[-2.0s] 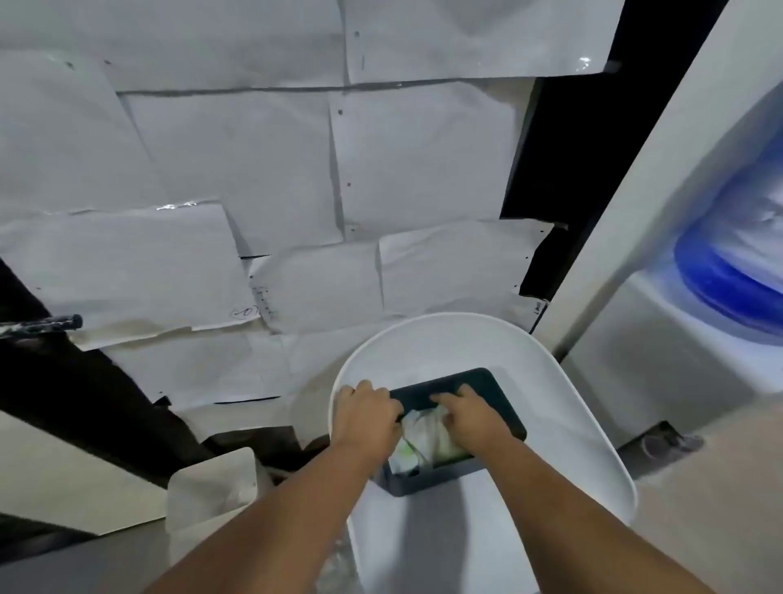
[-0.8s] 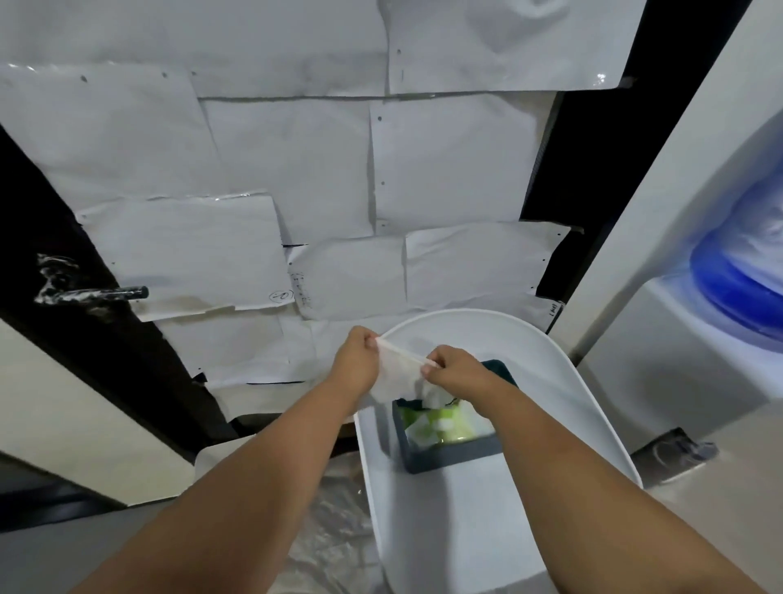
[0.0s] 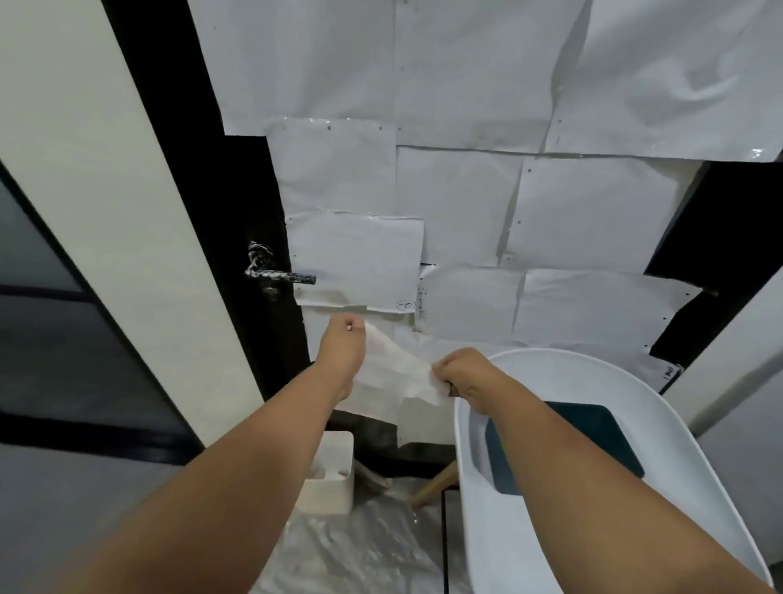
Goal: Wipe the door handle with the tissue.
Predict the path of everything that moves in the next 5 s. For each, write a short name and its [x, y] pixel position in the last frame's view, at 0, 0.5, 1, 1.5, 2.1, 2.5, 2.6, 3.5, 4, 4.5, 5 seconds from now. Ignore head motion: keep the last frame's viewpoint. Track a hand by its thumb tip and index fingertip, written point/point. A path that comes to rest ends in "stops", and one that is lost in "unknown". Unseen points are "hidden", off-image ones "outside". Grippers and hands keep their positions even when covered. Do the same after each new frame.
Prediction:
white tissue: [396, 367] [311, 322] [266, 297] [270, 266] [315, 266] [308, 280] [312, 281] [303, 279] [303, 275] [306, 270] [304, 266]
left hand: [355, 321]/[363, 321] [273, 298]/[279, 285] [236, 277]/[242, 285] [227, 229]/[261, 252] [190, 153]/[160, 114] [188, 136]/[153, 104] [184, 135]/[154, 104] [183, 138]/[160, 110] stops
right hand: [434, 367]/[435, 372] [354, 312]/[347, 319] [303, 278]/[292, 279] [266, 254]/[272, 258] [320, 254]/[322, 249] [315, 278]/[316, 278] [317, 278]/[318, 281] [313, 278]/[310, 288] [316, 276]/[310, 279] [314, 264]/[315, 267] [309, 261]/[314, 265]

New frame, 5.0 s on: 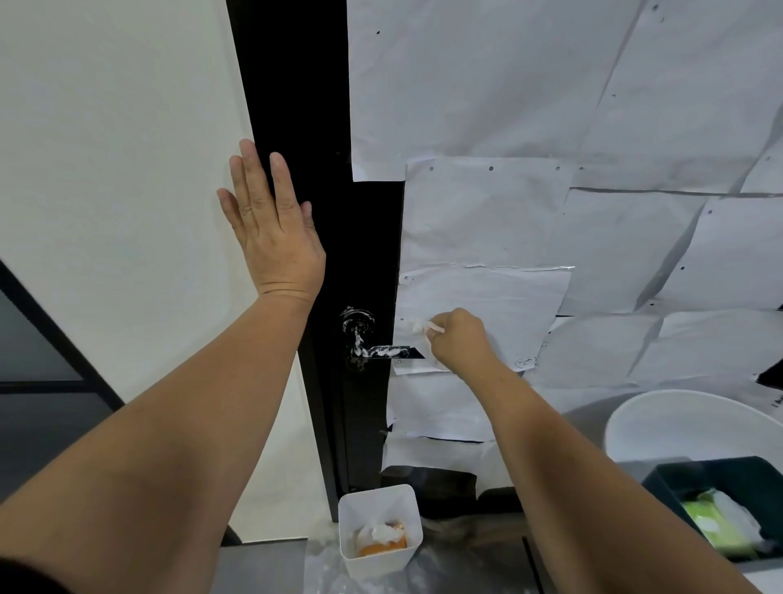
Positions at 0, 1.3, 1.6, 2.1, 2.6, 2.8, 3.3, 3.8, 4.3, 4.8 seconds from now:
white tissue: [423, 336] [401, 353] [401, 342] [397, 345] [386, 351] [383, 348] [378, 351] [377, 350] [377, 349] [395, 331]
right hand: [434, 330]/[433, 332] [426, 355]/[423, 364] [414, 339]/[411, 323] [409, 338]/[402, 334] [400, 345]/[397, 345] [398, 345]/[397, 345] [398, 355]/[395, 359] [408, 362]/[399, 362] [404, 358]/[386, 357] [410, 318]/[400, 324]

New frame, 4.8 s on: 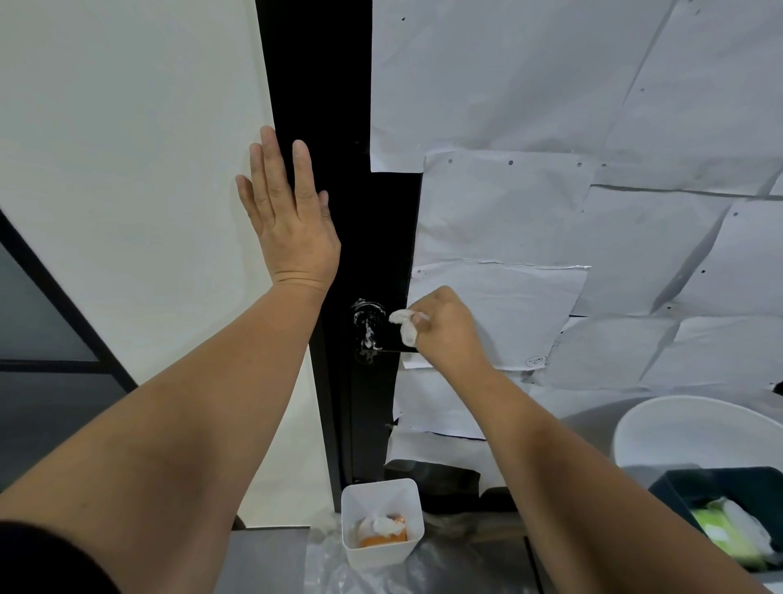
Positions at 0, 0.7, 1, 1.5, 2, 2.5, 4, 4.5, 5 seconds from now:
white tissue: [406, 325] [405, 338] [389, 325] [398, 351] [452, 340] [407, 357] [367, 335] [358, 343] [359, 351]
right hand: [421, 312]/[411, 318] [420, 330]/[403, 324] [408, 313]/[392, 310] [416, 348]/[406, 341] [462, 364]/[449, 361] [404, 361]/[407, 346] [393, 341]/[375, 334] [385, 349]/[361, 331] [390, 365]/[367, 353]

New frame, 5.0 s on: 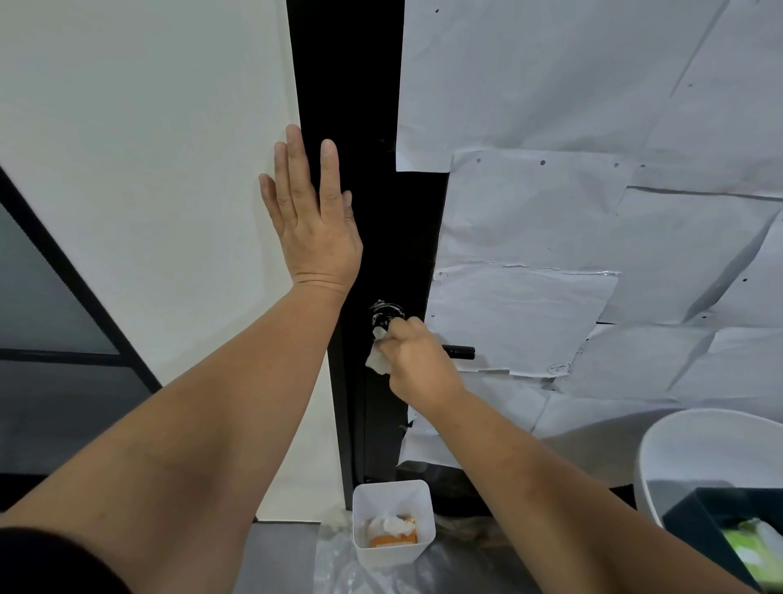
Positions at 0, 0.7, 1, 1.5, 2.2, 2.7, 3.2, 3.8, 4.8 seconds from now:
white tissue: [378, 354] [384, 335] [387, 336] [382, 332] [392, 342] [382, 331] [384, 330] [378, 345] [402, 344]
left hand: [333, 185]/[315, 145] [333, 185]/[316, 146] [333, 186]/[316, 146] [334, 185]/[317, 146] [334, 185]/[317, 146] [334, 185]/[317, 145] [335, 186]/[318, 146] [334, 185]/[319, 146] [334, 223]/[319, 177]
right hand: [410, 369]/[386, 356] [417, 342]/[397, 331] [416, 338]/[392, 324] [408, 345]/[391, 325] [422, 349]/[407, 341] [407, 339]/[391, 327] [408, 343]/[395, 339] [418, 372]/[396, 359] [429, 379]/[409, 344]

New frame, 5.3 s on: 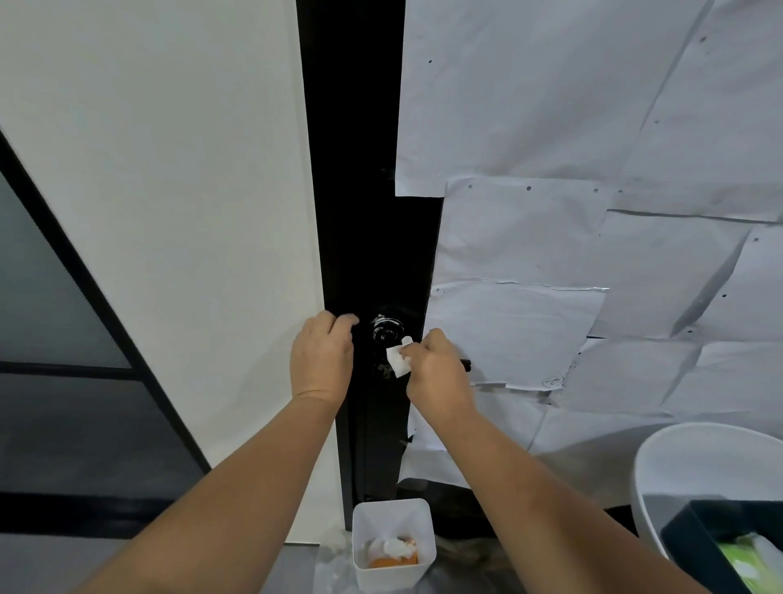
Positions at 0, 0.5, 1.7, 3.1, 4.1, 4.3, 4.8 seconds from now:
white tissue: [399, 358] [388, 349] [383, 345] [388, 348] [390, 351] [387, 369] [388, 334]
left hand: [341, 340]/[350, 316] [373, 340]/[376, 355] [390, 354]/[379, 345] [397, 347]/[387, 347] [392, 342]/[382, 343] [383, 353]/[374, 356] [393, 336]/[381, 335]
right hand: [421, 374]/[406, 353] [421, 348]/[407, 337] [425, 370]/[418, 365] [424, 371]/[417, 365] [425, 359]/[416, 359] [426, 362]/[415, 359] [424, 360]/[413, 352]

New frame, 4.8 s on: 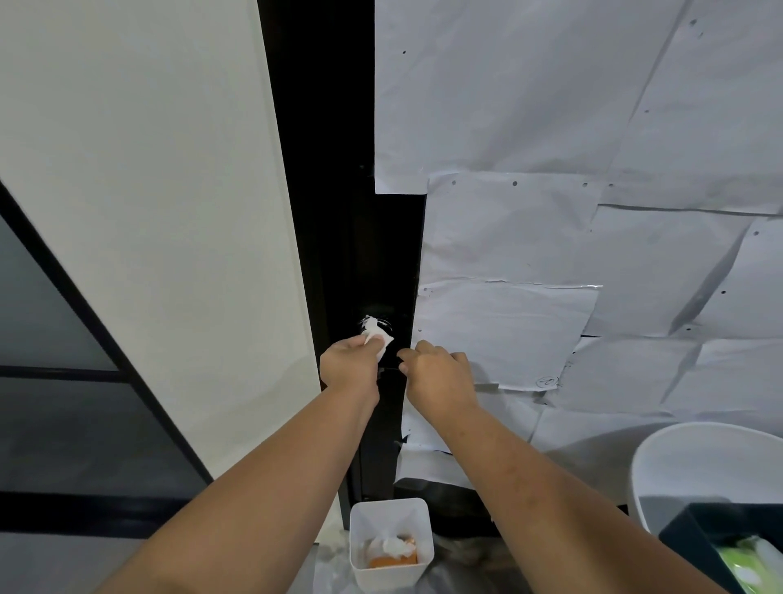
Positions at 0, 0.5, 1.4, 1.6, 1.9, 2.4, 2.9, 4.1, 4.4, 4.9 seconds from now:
white tissue: [376, 336] [364, 358] [379, 323] [380, 319] [380, 320] [381, 323] [384, 325] [404, 328] [384, 316] [384, 319]
left hand: [380, 337]/[369, 336] [362, 354]/[360, 354] [368, 318]/[360, 323] [367, 317]/[358, 325] [369, 317]/[364, 321] [359, 329]/[368, 324] [370, 332]/[375, 328] [383, 349]/[392, 335] [370, 340]/[367, 336] [362, 328]/[362, 318]

